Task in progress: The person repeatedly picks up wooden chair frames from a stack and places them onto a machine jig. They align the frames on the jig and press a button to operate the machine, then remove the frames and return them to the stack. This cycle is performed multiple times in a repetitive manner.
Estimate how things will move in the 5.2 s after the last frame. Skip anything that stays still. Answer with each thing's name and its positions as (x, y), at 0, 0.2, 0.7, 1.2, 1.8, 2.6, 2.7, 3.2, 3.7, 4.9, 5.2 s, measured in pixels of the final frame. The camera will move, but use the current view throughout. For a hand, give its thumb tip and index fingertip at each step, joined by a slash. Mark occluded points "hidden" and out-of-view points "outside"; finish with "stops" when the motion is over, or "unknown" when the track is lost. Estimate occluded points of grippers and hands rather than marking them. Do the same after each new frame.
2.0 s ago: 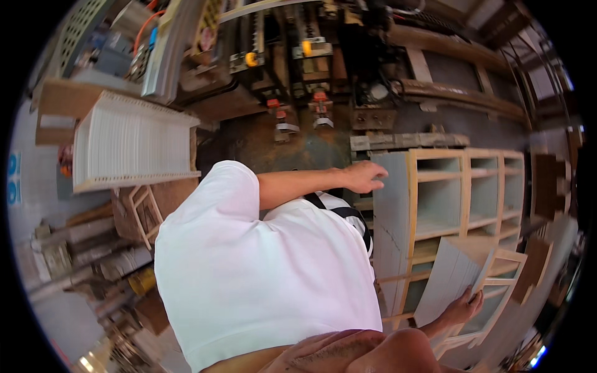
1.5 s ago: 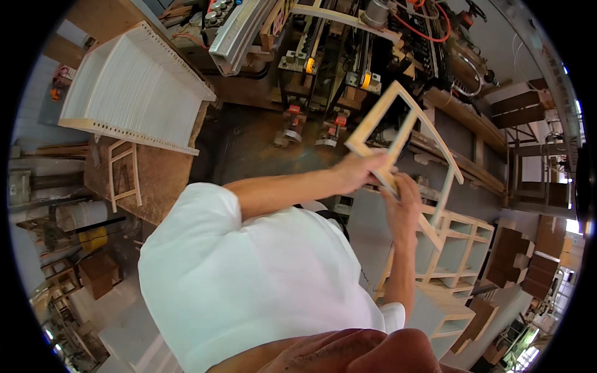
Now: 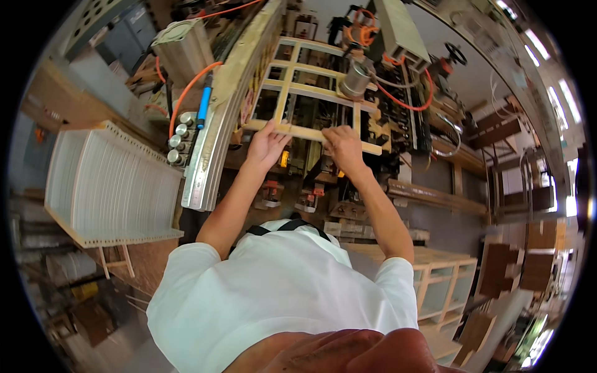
wooden chair frame: (315, 73) (315, 73) (315, 75) (311, 125) (291, 188) (239, 246) (240, 243) (241, 243) (213, 240) (76, 167) (77, 166)
wooden chair frame: (315, 105) (315, 77) (315, 68) (310, 68) (312, 73) (314, 73) (315, 72) (308, 71) (312, 71) (321, 74) (321, 74)
left hand: (270, 120)/(281, 119) (276, 97)/(283, 97) (292, 84)/(303, 89) (294, 129)/(303, 131) (275, 232)/(284, 227) (233, 246)/(235, 245) (237, 243)/(238, 243) (248, 248)/(249, 246) (243, 269)/(238, 261) (50, 194)/(53, 191) (56, 193)/(56, 192)
right hand: (327, 144)/(326, 133) (328, 104)/(324, 97) (320, 93)/(318, 87) (322, 93)/(318, 87) (318, 92)/(314, 85) (315, 92)/(307, 82) (314, 92)/(305, 81) (315, 91)/(303, 75) (317, 87)/(307, 75) (296, 172)/(300, 157) (307, 201)/(313, 189)

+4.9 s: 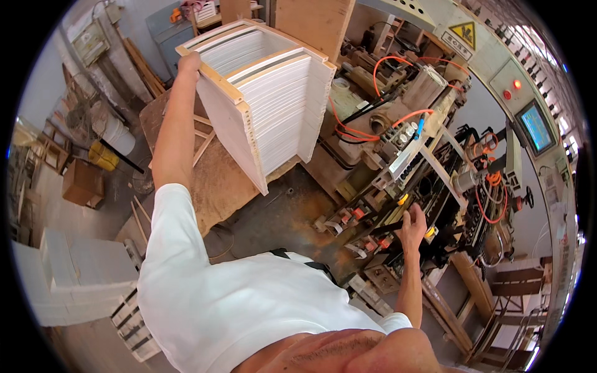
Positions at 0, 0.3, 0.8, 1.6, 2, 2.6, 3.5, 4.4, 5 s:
wooden chair frame: (450, 163) (450, 163) (450, 163) (450, 163) (450, 163) (450, 163) (450, 163) (450, 163) (432, 177)
wooden chair frame: hidden hidden hidden outside outside (429, 242) (430, 195) (446, 154) (445, 153)
left hand: (195, 53)/(196, 55) (206, 57)/(202, 58) (207, 54)/(200, 54) (380, 319)/(381, 316) (384, 351)/(384, 347) (403, 228)/(409, 230) (395, 189)/(400, 187) (431, 163)/(428, 168) (420, 172)/(423, 177)
right hand: (408, 212)/(416, 204) (392, 239)/(400, 234) (366, 271)/(374, 265) outside outside (404, 281)/(416, 273) (415, 232)/(421, 224) (446, 175)/(447, 172) (442, 175)/(442, 171)

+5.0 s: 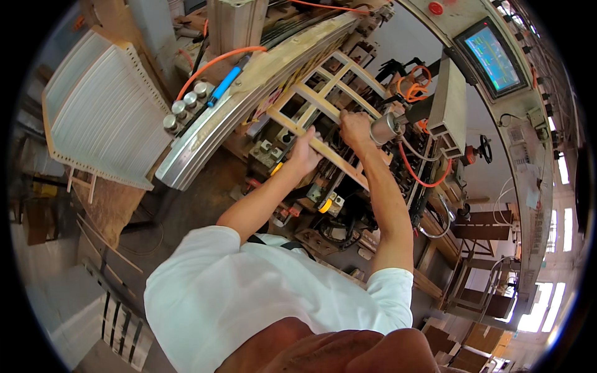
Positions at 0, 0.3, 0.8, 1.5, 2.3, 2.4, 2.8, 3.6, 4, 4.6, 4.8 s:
wooden chair frame: (326, 131) (295, 177) (258, 208) (204, 243) (211, 236) (209, 235) (197, 229) (60, 269) (44, 118) (70, 93) (68, 100)
left hand: (309, 126)/(317, 131) (277, 197)/(286, 201) (244, 236)/(255, 233) (194, 236)/(194, 239) (211, 232)/(214, 235) (210, 232)/(214, 235) (207, 236)/(208, 234) (38, 288)/(36, 272) unknown
right hand: (346, 123)/(345, 119) (345, 123)/(341, 114) (350, 119)/(348, 101) (336, 118)/(336, 99) (341, 119)/(337, 99) (340, 120)/(338, 99) (339, 120)/(339, 98) (341, 117)/(344, 97) (338, 114)/(348, 96) (271, 208)/(282, 197) (258, 228)/(267, 219)

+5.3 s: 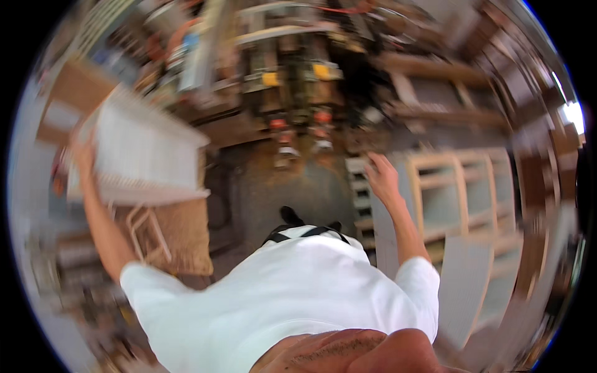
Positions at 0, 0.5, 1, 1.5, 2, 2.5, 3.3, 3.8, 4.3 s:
wooden chair frame: (285, 21) (285, 21) (285, 21) (285, 21) (285, 21) (285, 21) (272, 22) (281, 47) (280, 88)
wooden chair frame: hidden (494, 287) (490, 221) (321, 80) (281, 50) (281, 40) (269, 17) (271, 17) (273, 21)
left hand: (96, 129)/(83, 122) (344, 165)/(344, 157) (420, 199)/(419, 193) (290, 100)/(303, 97) (257, 80)/(266, 75) (254, 65)/(264, 63) (265, 35)/(279, 40) (276, 60)/(282, 61) (284, 127)/(292, 122)
right hand: (370, 167)/(372, 155) (481, 280)/(495, 281) (468, 231)/(477, 223) (349, 125)/(349, 110) (307, 84)/(305, 74) (306, 67)/(302, 58) (285, 33)/(279, 30) stops

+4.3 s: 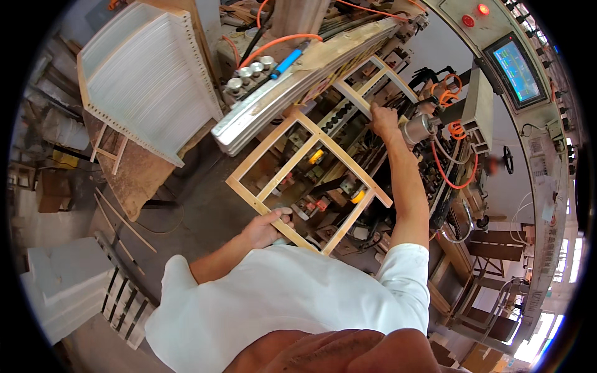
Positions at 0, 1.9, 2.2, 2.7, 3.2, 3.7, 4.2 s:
wooden chair frame: (310, 182) (240, 207) (231, 199) (92, 205) (91, 53) (118, 47) (123, 54)
left hand: (278, 211)/(289, 211) (247, 216)/(249, 214) (239, 228)/(238, 220) (95, 253)/(92, 235) (40, 94)/(47, 85) (96, 39)/(86, 42) (130, 39)/(127, 27)
right hand: (375, 120)/(376, 109) (381, 114)/(381, 100) (381, 115)/(380, 99) (377, 113)/(382, 102) (356, 106)/(366, 90) (309, 193)/(319, 183) (300, 249)/(310, 243)

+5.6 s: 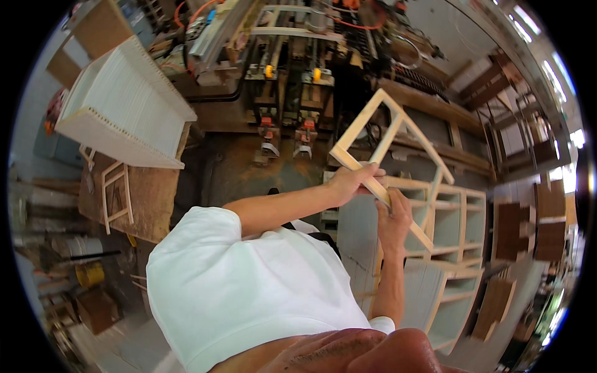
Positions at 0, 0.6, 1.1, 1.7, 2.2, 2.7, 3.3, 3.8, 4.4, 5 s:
wooden chair frame: (297, 22) (297, 22) (297, 22) (297, 22) (288, 20) (291, 36) (288, 42) (277, 64) (262, 95) (252, 165)
wooden chair frame: (396, 166) (300, 67) (288, 51) (290, 21) (288, 17) (288, 19) (283, 21) (283, 23) (287, 23) (288, 23)
left hand: (371, 167)/(378, 171) (267, 79)/(279, 80) (256, 68)/(266, 68) (264, 42)/(273, 49) (273, 33)/(286, 39) (282, 50)/(289, 52) (280, 50)/(282, 52) (269, 92)/(273, 93) (246, 141)/(254, 142) (228, 183)/(231, 182)
right hand: (382, 204)/(391, 192) (312, 104)/(313, 92) (298, 82)/(299, 72) (298, 38)/(293, 34) (294, 34)/(290, 30) (296, 35)/(290, 31) (294, 31)/(289, 30) (293, 36)/(289, 34) (294, 35)/(289, 32) (296, 38)/(294, 35)

